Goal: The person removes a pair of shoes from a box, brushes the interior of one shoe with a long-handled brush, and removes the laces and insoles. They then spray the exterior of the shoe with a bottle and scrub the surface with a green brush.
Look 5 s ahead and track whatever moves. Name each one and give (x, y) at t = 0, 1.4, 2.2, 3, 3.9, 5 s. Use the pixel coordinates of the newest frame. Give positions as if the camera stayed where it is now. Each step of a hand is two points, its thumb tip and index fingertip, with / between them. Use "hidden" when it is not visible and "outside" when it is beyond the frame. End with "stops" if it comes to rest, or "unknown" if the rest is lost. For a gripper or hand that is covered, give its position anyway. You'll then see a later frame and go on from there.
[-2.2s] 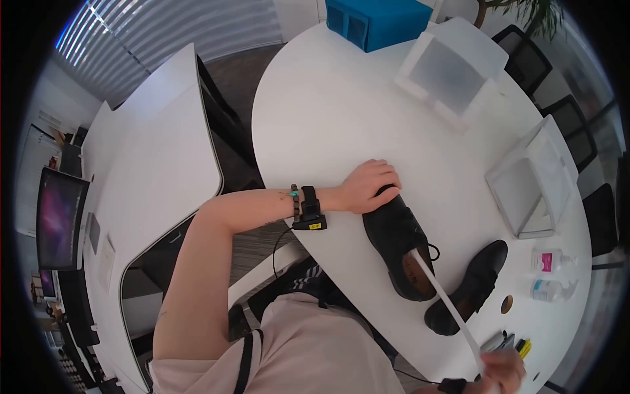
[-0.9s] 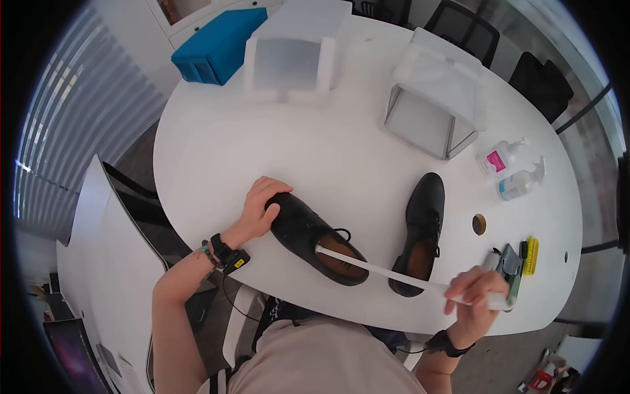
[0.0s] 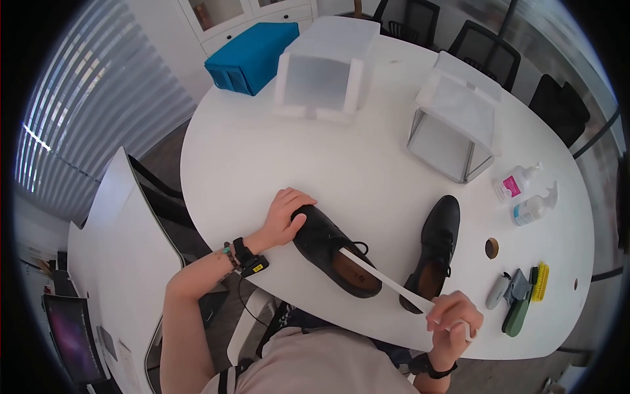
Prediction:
white long-handled brush: (399, 289) (378, 289) (375, 290) (387, 299) (381, 295) (402, 300)
right hand: (458, 324)/(433, 326) (406, 328)/(404, 315) (388, 326)/(388, 315) (422, 340)/(415, 328) (402, 337)/(401, 323) (446, 333)/(432, 330)

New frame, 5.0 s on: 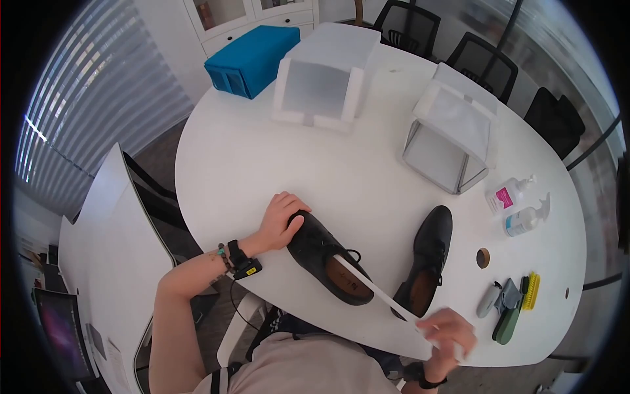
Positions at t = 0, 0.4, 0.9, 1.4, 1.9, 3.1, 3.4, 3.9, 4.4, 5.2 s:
white long-handled brush: (396, 306) (396, 299) (395, 291) (378, 286) (374, 290) (401, 312) (398, 311) (404, 316) (395, 308) (404, 317)
right hand: (439, 338)/(425, 336) (459, 326)/(432, 331) (453, 310)/(427, 316) (427, 302)/(407, 309) (410, 305)/(397, 311) (479, 351)/(448, 347) (467, 354)/(445, 346) (484, 353)/(453, 355) (448, 342)/(433, 344) (479, 362)/(452, 361)

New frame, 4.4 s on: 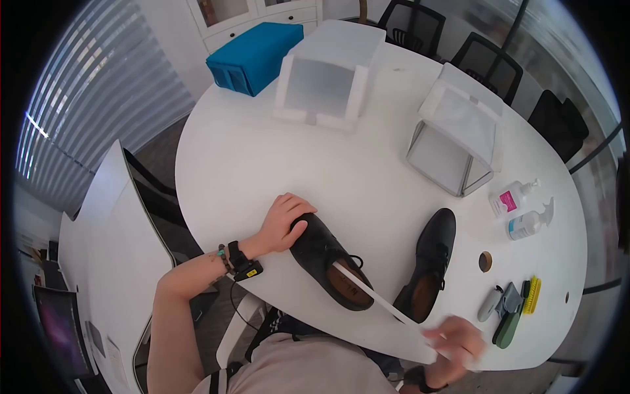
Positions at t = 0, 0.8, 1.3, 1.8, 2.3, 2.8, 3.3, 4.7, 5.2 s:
white long-handled brush: (399, 314) (407, 323) (400, 322) (387, 307) (383, 305) (377, 311) (400, 328) (415, 331) (402, 319)
right hand: (451, 350)/(435, 350) (480, 370)/(454, 368) (434, 377)/(440, 364) (410, 330)/(413, 331) (439, 324)/(418, 324) (404, 323)/(399, 328) (461, 354)/(439, 356) (483, 374)/(457, 366) (450, 337)/(440, 344)

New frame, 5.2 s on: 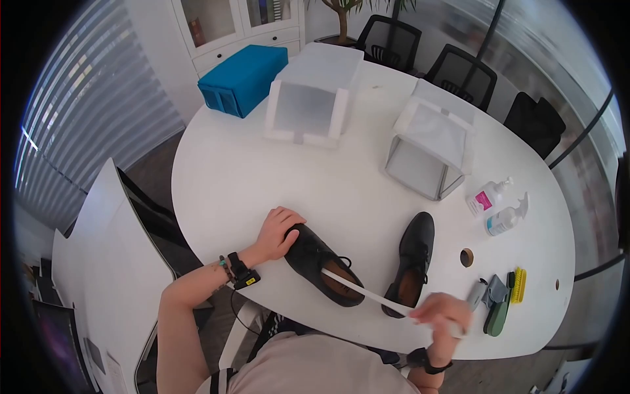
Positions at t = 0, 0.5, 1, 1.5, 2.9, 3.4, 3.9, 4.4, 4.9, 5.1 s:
white long-handled brush: (387, 302) (377, 302) (394, 309) (394, 309) (370, 293) (396, 324) (414, 325) (412, 321) (397, 306) (385, 301)
right hand: (430, 313)/(424, 323) (395, 328)/(400, 328) (430, 339)/(429, 338) (427, 343)/(429, 339) (390, 315)/(392, 313) (444, 366)/(433, 357) (487, 360)/(461, 359) (479, 356)/(460, 348) (451, 320)/(437, 326) (431, 316)/(424, 326)

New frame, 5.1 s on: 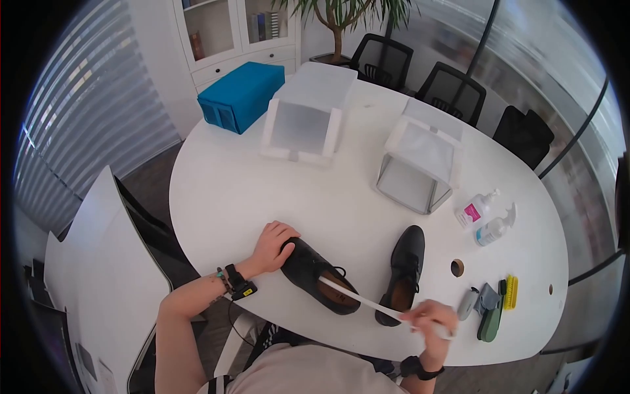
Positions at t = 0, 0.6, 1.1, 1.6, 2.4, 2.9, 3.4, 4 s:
white long-handled brush: (379, 307) (383, 300) (368, 303) (363, 298) (360, 298) (371, 303) (382, 309) (362, 299)
right hand: (423, 319)/(417, 330) (434, 312)/(421, 320) (389, 317)/(390, 320) (380, 317)/(382, 315) (376, 312)/(380, 316) (393, 320)/(398, 324) (415, 324)/(411, 329) (386, 306)/(384, 315)

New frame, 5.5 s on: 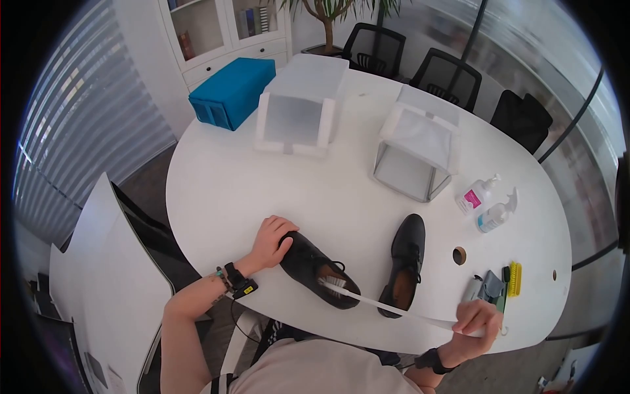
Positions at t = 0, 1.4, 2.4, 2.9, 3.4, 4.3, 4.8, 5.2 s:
white long-handled brush: (406, 314) (364, 292) (416, 321) (402, 304) (409, 312) (389, 308) (367, 299) (375, 293)
right hand: (494, 318)/(468, 336) (398, 305)/(395, 313) (504, 352)/(470, 345) (510, 322)/(455, 313) (521, 341)/(471, 328) (480, 345)/(428, 320) (416, 327)/(406, 308) (408, 304)/(427, 313)

